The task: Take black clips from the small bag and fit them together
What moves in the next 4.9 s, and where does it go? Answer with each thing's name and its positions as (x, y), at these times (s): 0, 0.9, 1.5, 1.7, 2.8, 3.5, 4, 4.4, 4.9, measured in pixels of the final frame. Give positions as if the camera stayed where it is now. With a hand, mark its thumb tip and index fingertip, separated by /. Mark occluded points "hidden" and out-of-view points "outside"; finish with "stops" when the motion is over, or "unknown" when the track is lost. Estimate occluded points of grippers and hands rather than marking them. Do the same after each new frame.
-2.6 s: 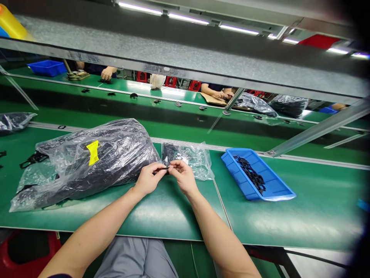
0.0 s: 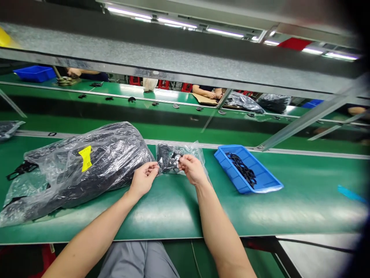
small black ring clip: hidden hidden hidden hidden (186, 160) (185, 160) (186, 158) (172, 161) (167, 165)
black plastic clip frame: hidden hidden hidden hidden hidden hidden (13, 176) (128, 164) (162, 166)
left hand: (158, 169)/(158, 164) (160, 172)/(161, 169) (161, 176)/(164, 172) (161, 179)/(165, 177) (43, 185)/(39, 178) (52, 180)/(52, 178) (4, 173)/(2, 174) (130, 166)/(129, 161) (164, 167)/(159, 166)
right hand: (179, 158)/(181, 160) (210, 154)/(208, 151) (180, 168)/(173, 163) (175, 170)/(170, 163) (187, 158)/(187, 159) (186, 157)/(185, 159) (186, 156)/(185, 157) (172, 162)/(175, 161) (167, 164)/(170, 166)

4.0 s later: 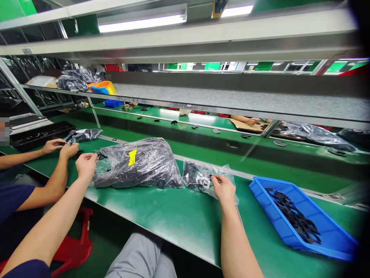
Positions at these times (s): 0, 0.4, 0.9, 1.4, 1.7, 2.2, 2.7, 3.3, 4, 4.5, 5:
small black ring clip: (212, 178) (196, 175) (191, 178) (188, 180) stops
black plastic clip frame: (99, 157) (160, 166) (186, 178) stops
left hand: (98, 154)/(96, 154) (161, 168)/(161, 164) (188, 178)/(184, 177) (185, 180)/(187, 180) (187, 180)/(185, 176) (186, 176)/(186, 177) (184, 176)/(186, 176) (184, 175)/(184, 174) (185, 177)/(187, 177) stops
right hand: (212, 175)/(212, 177) (197, 176)/(199, 176) (192, 177)/(194, 180) (188, 179)/(191, 181) (189, 177)/(192, 179) (190, 176)/(192, 179) (186, 182)/(188, 183) (186, 180)/(187, 182) (190, 175)/(190, 182) (192, 174)/(192, 180) (190, 176)/(192, 184)

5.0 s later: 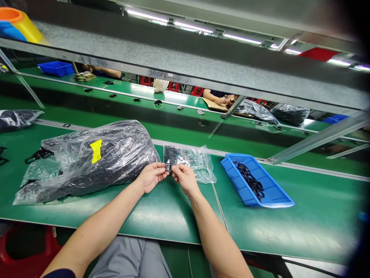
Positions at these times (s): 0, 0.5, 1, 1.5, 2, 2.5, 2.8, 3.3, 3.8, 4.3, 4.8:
right hand: (171, 166)/(174, 173) (171, 166)/(173, 174) (170, 167)/(171, 175) (170, 167)/(172, 175) (170, 168)/(172, 163) (169, 169)/(170, 166) (170, 170)/(171, 167) (170, 171)/(171, 168) (170, 169)/(172, 166) (170, 168)/(174, 165) (171, 168)/(175, 165)

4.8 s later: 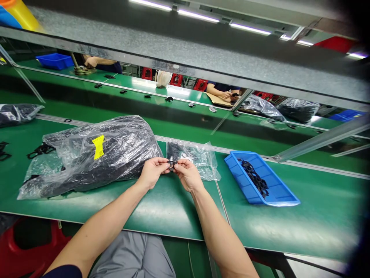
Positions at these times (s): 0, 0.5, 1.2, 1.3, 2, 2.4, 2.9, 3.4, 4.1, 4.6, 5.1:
right hand: (175, 165)/(179, 162) (174, 165)/(177, 164) (174, 166)/(175, 166) (174, 166)/(175, 166) (173, 167)/(172, 166) (174, 166)/(174, 164) (174, 167)/(173, 164) (174, 168)/(174, 167) (176, 163)/(177, 163) (177, 163)/(177, 161) (173, 166)/(174, 166)

